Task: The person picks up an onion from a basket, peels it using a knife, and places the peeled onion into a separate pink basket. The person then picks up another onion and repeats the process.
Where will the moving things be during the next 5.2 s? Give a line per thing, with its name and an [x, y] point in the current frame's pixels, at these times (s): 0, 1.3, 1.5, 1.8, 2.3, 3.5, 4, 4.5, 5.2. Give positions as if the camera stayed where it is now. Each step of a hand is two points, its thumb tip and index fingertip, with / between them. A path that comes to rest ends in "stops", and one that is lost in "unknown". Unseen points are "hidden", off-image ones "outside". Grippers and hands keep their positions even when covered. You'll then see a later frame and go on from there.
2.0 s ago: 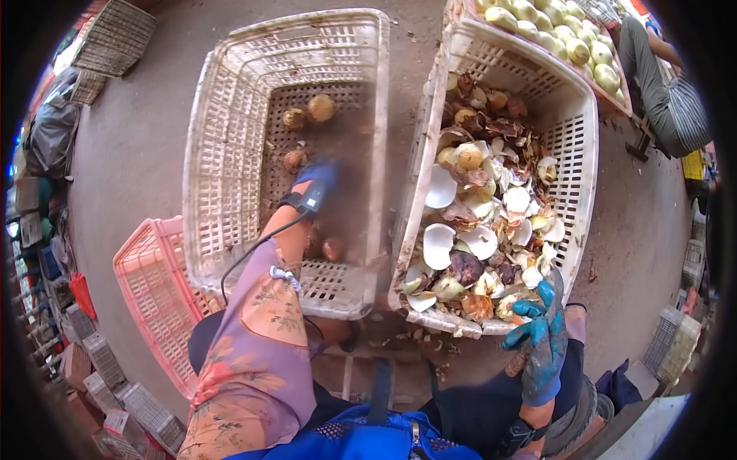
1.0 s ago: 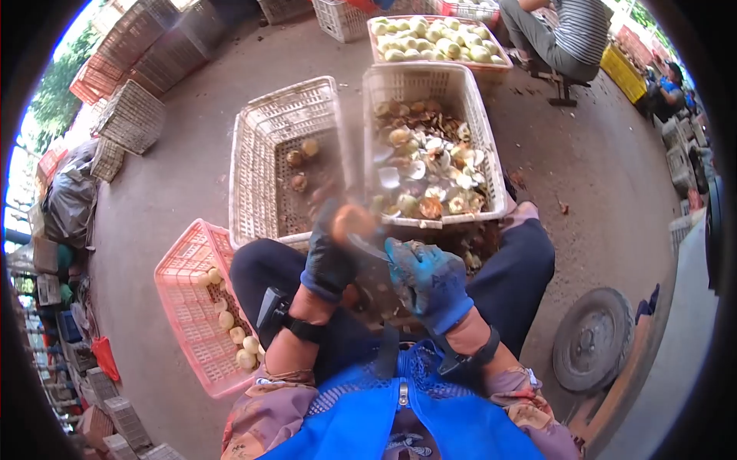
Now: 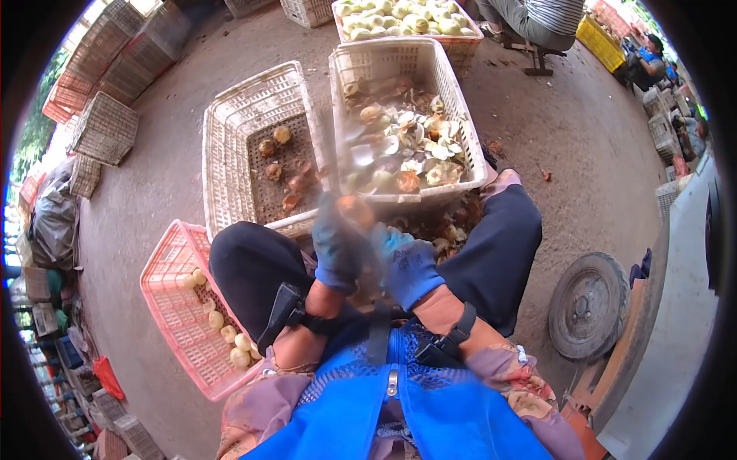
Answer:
large orange-brown onion: [354, 213] [357, 203] [349, 204] [364, 147] [380, 143] stops
small onion: [298, 184] [298, 184] [298, 184] [298, 184] hidden [336, 172] [337, 193] [373, 202] [373, 188]
small paring knife: hidden hidden hidden [413, 186] [425, 157] [359, 179] hidden hidden [411, 190]
left hand: [350, 205]/[348, 198] [349, 189]/[353, 186] [345, 188]/[354, 186] [331, 149]/[354, 146] [289, 174]/[285, 166] [330, 172]/[332, 149] [352, 200]/[355, 186] [382, 210]/[374, 178] [385, 200]/[378, 167]
right hand: [381, 246]/[381, 242] [386, 236]/[387, 223] [377, 231]/[372, 217] [406, 212]/[405, 196] [423, 186]/[423, 174] [372, 185]/[366, 160] [379, 214]/[375, 199] [398, 189]/[397, 179] [399, 190]/[396, 166]

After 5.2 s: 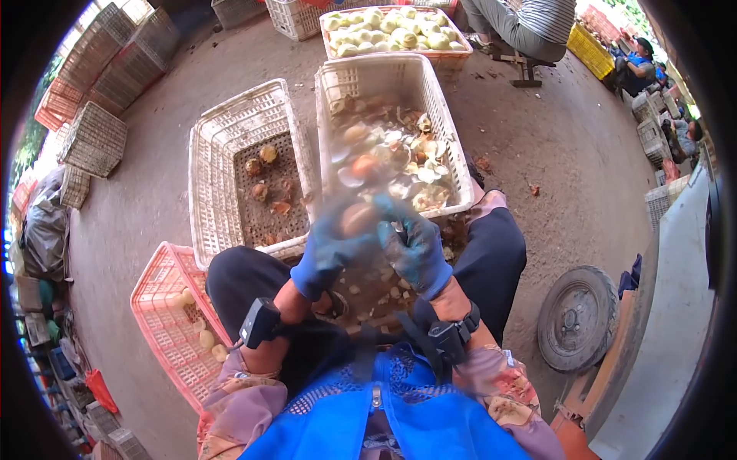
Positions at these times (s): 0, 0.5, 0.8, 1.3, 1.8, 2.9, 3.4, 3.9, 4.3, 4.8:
small onion: [358, 219] [349, 227] [350, 226] [357, 234] [352, 216] [347, 201] [345, 202] [342, 200] [340, 192] [347, 195]
small paring knife: [395, 225] hidden hidden hidden hidden [385, 222] [378, 226] [371, 230] [365, 234] [369, 223]
left hand: [369, 236]/[362, 201] [358, 253]/[357, 217] [360, 247]/[356, 212] [364, 255]/[364, 228] [370, 238]/[359, 205] [372, 222]/[372, 206] [359, 209]/[361, 208] [356, 203]/[354, 205] [352, 194]/[353, 199] [360, 204]/[360, 199]
right hand: [383, 225]/[380, 201] [386, 256]/[375, 236] [382, 256]/[375, 240] [392, 251]/[382, 236] [385, 238]/[382, 227] [394, 229]/[387, 216] [370, 235]/[373, 235] [371, 241]/[371, 234] [375, 251]/[373, 251] [381, 246]/[388, 237]

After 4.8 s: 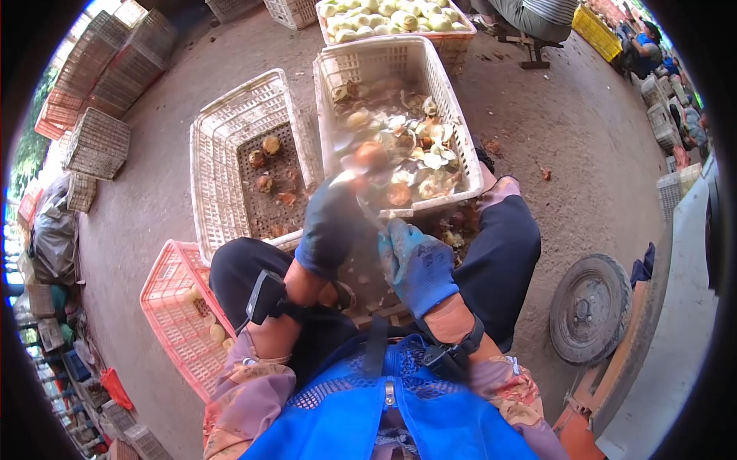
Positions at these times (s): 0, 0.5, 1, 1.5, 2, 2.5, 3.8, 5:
small onion: [349, 185] [347, 186] [354, 191] [361, 189] [372, 189] [371, 193] [392, 211] [379, 195]
small paring knife: [371, 215] [375, 217] [389, 213] [388, 216] [397, 207] [402, 209] hidden hidden
left hand: [361, 195]/[361, 189] [359, 196]/[359, 188] [366, 206]/[364, 191] [366, 203]/[367, 189] [383, 204]/[382, 190] [380, 214]/[379, 194] [397, 230]/[393, 199] [379, 214]/[381, 183]
right hand: [384, 239]/[390, 228] [389, 238]/[399, 233] [399, 238]/[404, 223] [405, 239]/[406, 221] [402, 230]/[395, 219] [414, 224]/[407, 212] [419, 208]/[421, 204] [407, 229]/[407, 219]

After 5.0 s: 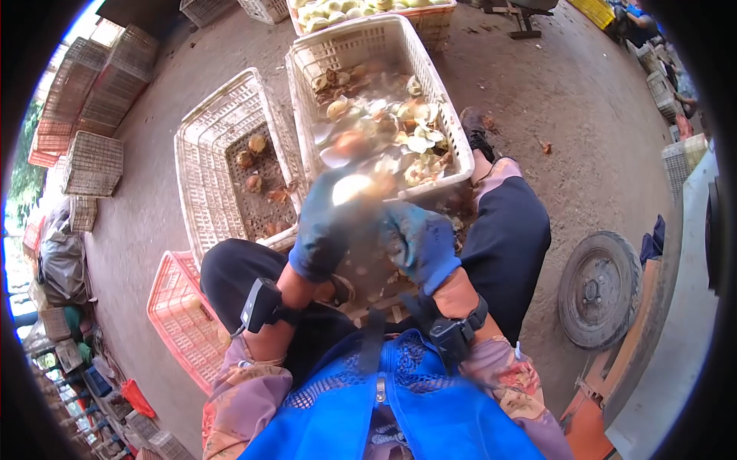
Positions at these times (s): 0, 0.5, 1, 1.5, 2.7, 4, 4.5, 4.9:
small onion: [354, 191] [353, 191] [356, 195] [362, 193] [357, 197] [368, 203] [357, 189] [348, 193]
small paring knife: hidden [389, 203] [401, 186] [414, 169] [389, 211] hidden hidden [380, 204]
left hand: [356, 210]/[355, 178] [356, 207]/[349, 177] [359, 211]/[352, 183] [357, 213]/[358, 180] [360, 219]/[353, 188] [371, 224]/[367, 187] [361, 212]/[364, 172] [359, 213]/[369, 179]
right hand: [383, 226]/[383, 215] [399, 219]/[399, 208] [392, 236]/[389, 209] [403, 205]/[400, 193] [409, 232]/[402, 205] [400, 199]/[402, 196] [387, 203]/[384, 178] [400, 232]/[389, 189]

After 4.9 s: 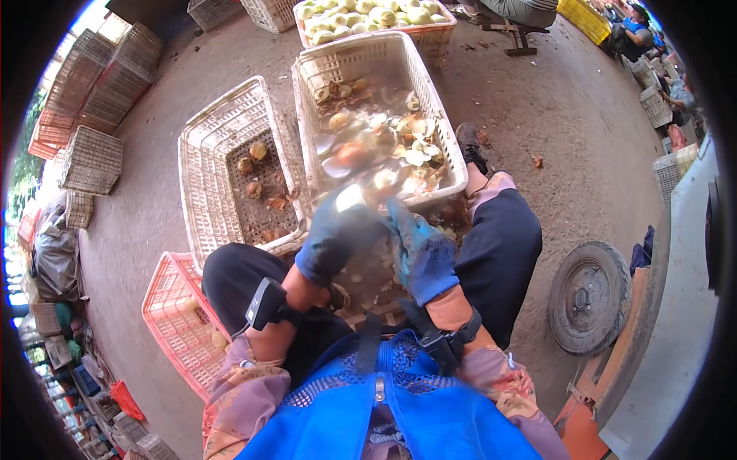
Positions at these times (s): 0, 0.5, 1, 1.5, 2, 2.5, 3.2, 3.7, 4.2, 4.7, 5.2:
small onion: [351, 200] [354, 204] [359, 207] [359, 198] [354, 202] [361, 206] [356, 207] [362, 200] [363, 213] [365, 212] [363, 220]
small paring knife: [381, 210] [388, 218] [394, 209] [392, 210] [383, 208] [411, 179] hidden hidden hidden [401, 184] [396, 193]
left hand: [360, 219]/[371, 187] [365, 223]/[362, 193] [365, 225]/[365, 195] [373, 219]/[369, 188] [368, 224]/[366, 197] [373, 225]/[371, 195] [360, 227]/[362, 205] [364, 221]/[365, 192] [370, 219]/[368, 200] [370, 225]/[370, 202] [378, 236]/[379, 206]
right hand: [399, 237]/[390, 197] [409, 242]/[397, 201] [400, 220]/[395, 201] [404, 211]/[403, 199] [392, 234]/[389, 203] [395, 210]/[390, 200] [395, 222]/[395, 212] [377, 217]/[382, 193] [377, 218]/[378, 219] [390, 217]/[385, 192] [391, 231]/[382, 208]

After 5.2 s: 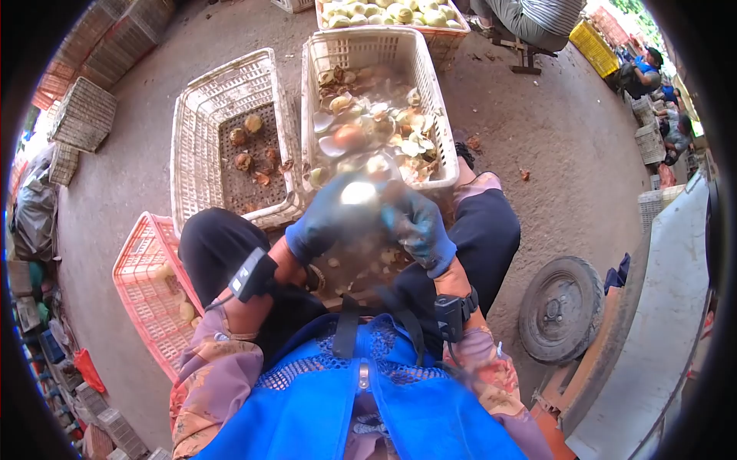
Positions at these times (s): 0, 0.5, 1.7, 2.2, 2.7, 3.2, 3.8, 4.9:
small onion: [359, 193] [354, 197] [357, 199] [356, 177] [353, 185] [359, 168] [361, 178] [369, 186]
left hand: [373, 210]/[377, 182] [359, 212]/[364, 184] [366, 218]/[364, 188] [362, 198]/[363, 171] [365, 187]/[358, 182] [349, 159]/[368, 172] [368, 189]/[371, 180] [374, 198]/[375, 182]
right hand: [384, 209]/[379, 186] [368, 210]/[367, 205] [384, 183]/[378, 180] [369, 189]/[373, 174] [364, 196]/[365, 195] [385, 188]/[384, 180] [372, 193]/[373, 186] [388, 195]/[386, 187]

